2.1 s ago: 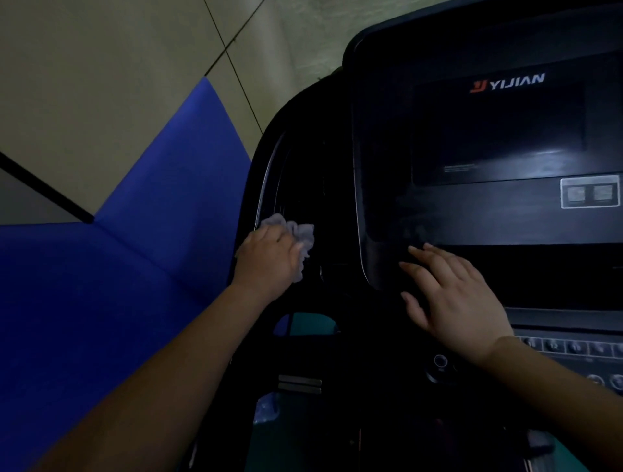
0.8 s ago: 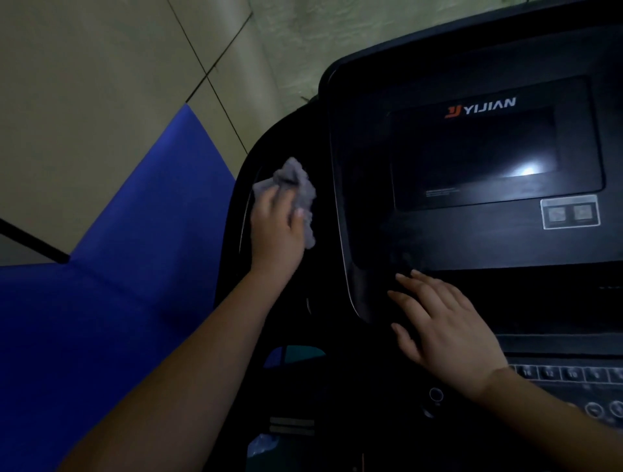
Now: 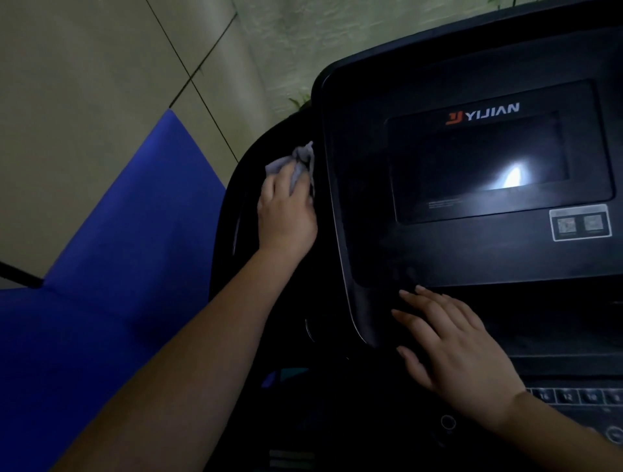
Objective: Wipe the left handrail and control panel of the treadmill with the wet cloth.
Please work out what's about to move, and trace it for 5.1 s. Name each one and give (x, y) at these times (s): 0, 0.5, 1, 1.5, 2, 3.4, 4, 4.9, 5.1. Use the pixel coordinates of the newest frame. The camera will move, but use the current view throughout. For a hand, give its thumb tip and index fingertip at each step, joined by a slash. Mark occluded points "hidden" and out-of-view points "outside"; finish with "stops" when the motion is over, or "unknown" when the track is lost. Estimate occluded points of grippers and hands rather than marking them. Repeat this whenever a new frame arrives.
grey wet cloth: (296, 165) (302, 146) (256, 238) (261, 247) (284, 290) (235, 325) (213, 416) outside (199, 470)
left hand: (304, 201)/(303, 173) (297, 175)/(303, 151) (250, 265)/(243, 232) (257, 264)/(258, 243) (267, 297)/(267, 288) (238, 343)/(226, 308) (216, 442)/(188, 400) outside/(170, 460) outside/(170, 457)
right hand: (401, 348)/(399, 317) (400, 349)/(399, 317) (401, 349)/(400, 317) (402, 349)/(400, 316) (403, 349)/(401, 315) (402, 349)/(403, 313) (400, 352)/(398, 320) outside/(333, 429) outside/(334, 430)

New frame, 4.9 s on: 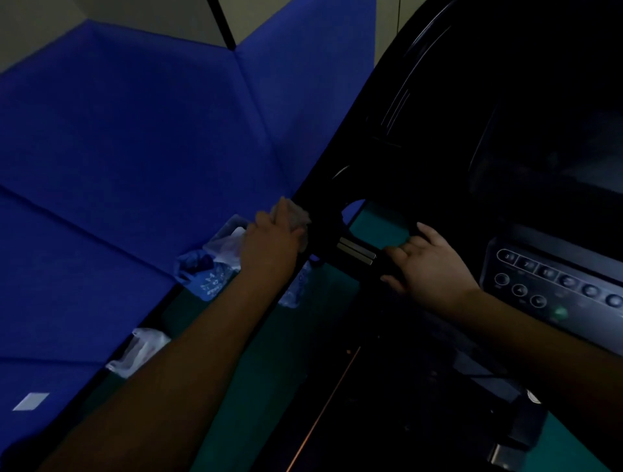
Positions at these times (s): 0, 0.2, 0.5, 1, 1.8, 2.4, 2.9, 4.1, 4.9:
grey wet cloth: (295, 219) (298, 214) (265, 243) (401, 260) (341, 237) (300, 212) (253, 271) (193, 362) (177, 385)
left hand: (296, 230)/(282, 199) (296, 231)/(285, 195) (267, 257)/(266, 228) (401, 275)/(407, 252) (337, 243)/(340, 225) (297, 211)/(278, 188) (255, 293)/(242, 255) (189, 377)/(177, 333) (169, 399)/(170, 354)
right hand: (387, 280)/(392, 253) (386, 279)/(393, 253) (424, 260)/(426, 234) (447, 257)/(455, 222) (443, 255)/(447, 227) (386, 274)/(391, 253) (384, 273)/(389, 252) (353, 396)/(353, 362) (205, 367)/(209, 337)

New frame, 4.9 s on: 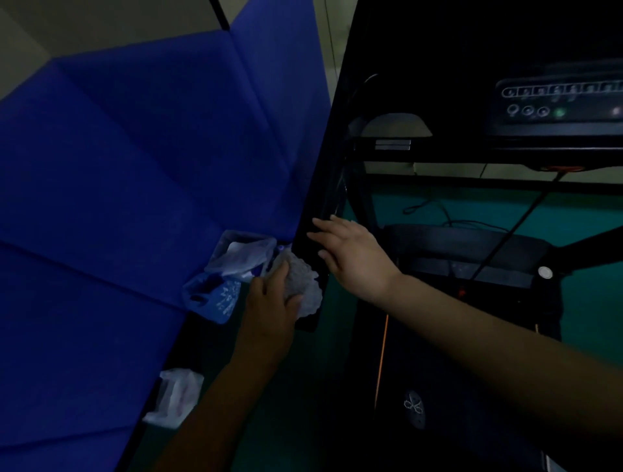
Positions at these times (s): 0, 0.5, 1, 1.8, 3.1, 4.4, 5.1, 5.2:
grey wet cloth: (300, 281) (282, 282) (215, 295) (341, 316) (341, 197) (355, 140) (355, 148) (355, 167)
left hand: (298, 293)/(283, 260) (286, 286)/(286, 261) (195, 299)/(226, 275) (284, 285)/(292, 248) (317, 235)/(318, 201) stops
right hand: (322, 251)/(312, 234) (319, 249)/(311, 234) (203, 316)/(226, 284) (347, 333)/(358, 311) (345, 204)/(350, 188) (355, 149)/(358, 138) (354, 161)/(356, 151) (353, 174)/(354, 166)

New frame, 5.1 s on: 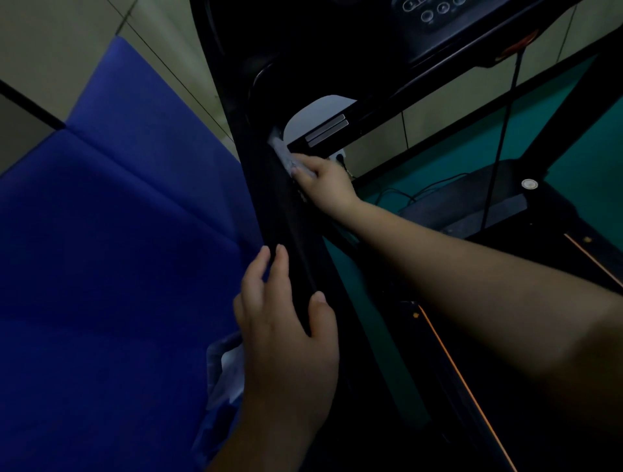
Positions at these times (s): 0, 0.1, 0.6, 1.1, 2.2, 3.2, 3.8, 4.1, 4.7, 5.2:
grey wet cloth: (286, 158) (300, 179) (319, 243) (347, 282) (270, 309) (298, 302) (286, 264) (272, 216) (249, 151) (231, 117)
left hand: (318, 288)/(285, 232) (315, 283)/(286, 234) (315, 288)/(287, 238) (304, 287)/(281, 240) (247, 302)/(255, 284) (296, 329)/(303, 305) (290, 288)/(290, 265) (273, 235)/(280, 220) (247, 162)/(264, 158) (228, 126)/(239, 120)
right hand: (294, 173)/(289, 163) (303, 187)/(298, 180) (325, 253)/(314, 229) (353, 297)/(338, 274) (321, 305)/(309, 297) (315, 313)/(303, 304) (286, 267)/(299, 248) (285, 268)/(290, 254) (287, 269)/(300, 251) (281, 271)/(301, 251)

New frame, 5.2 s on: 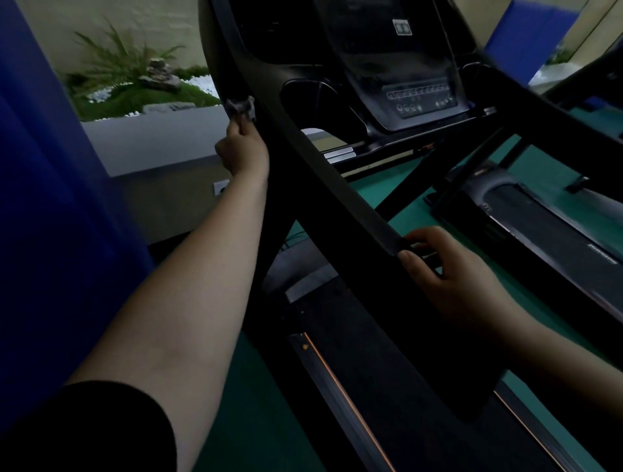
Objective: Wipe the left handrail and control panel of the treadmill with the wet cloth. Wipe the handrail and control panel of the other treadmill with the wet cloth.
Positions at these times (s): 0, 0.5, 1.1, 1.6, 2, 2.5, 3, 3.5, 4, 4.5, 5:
grey wet cloth: (240, 109) (245, 114) (295, 204) (398, 349) (412, 356) outside outside outside outside outside outside
left hand: (240, 116)/(241, 115) (243, 125)/(246, 128) (304, 224)/(297, 208) (385, 346)/(392, 328) (414, 347)/(413, 323) outside/(428, 433) outside outside unknown
right hand: (400, 255)/(400, 241) (400, 255)/(400, 239) (398, 253)/(397, 242) (410, 257)/(405, 240) (484, 329)/(470, 301) (561, 471)/(568, 458) outside unknown

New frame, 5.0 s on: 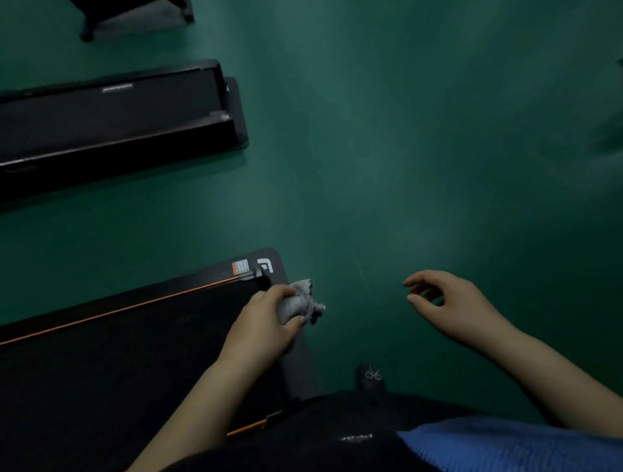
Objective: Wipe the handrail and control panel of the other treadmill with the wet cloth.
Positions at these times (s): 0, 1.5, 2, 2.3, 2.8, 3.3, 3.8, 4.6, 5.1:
grey wet cloth: (300, 305) (81, 53) outside outside outside outside outside outside outside
left hand: (304, 316)/(297, 289) (88, 56)/(75, 51) outside outside outside outside outside outside outside
right hand: (409, 298)/(403, 288) (129, 16)/(124, 15) (18, 45)/(11, 45) outside outside outside outside outside outside

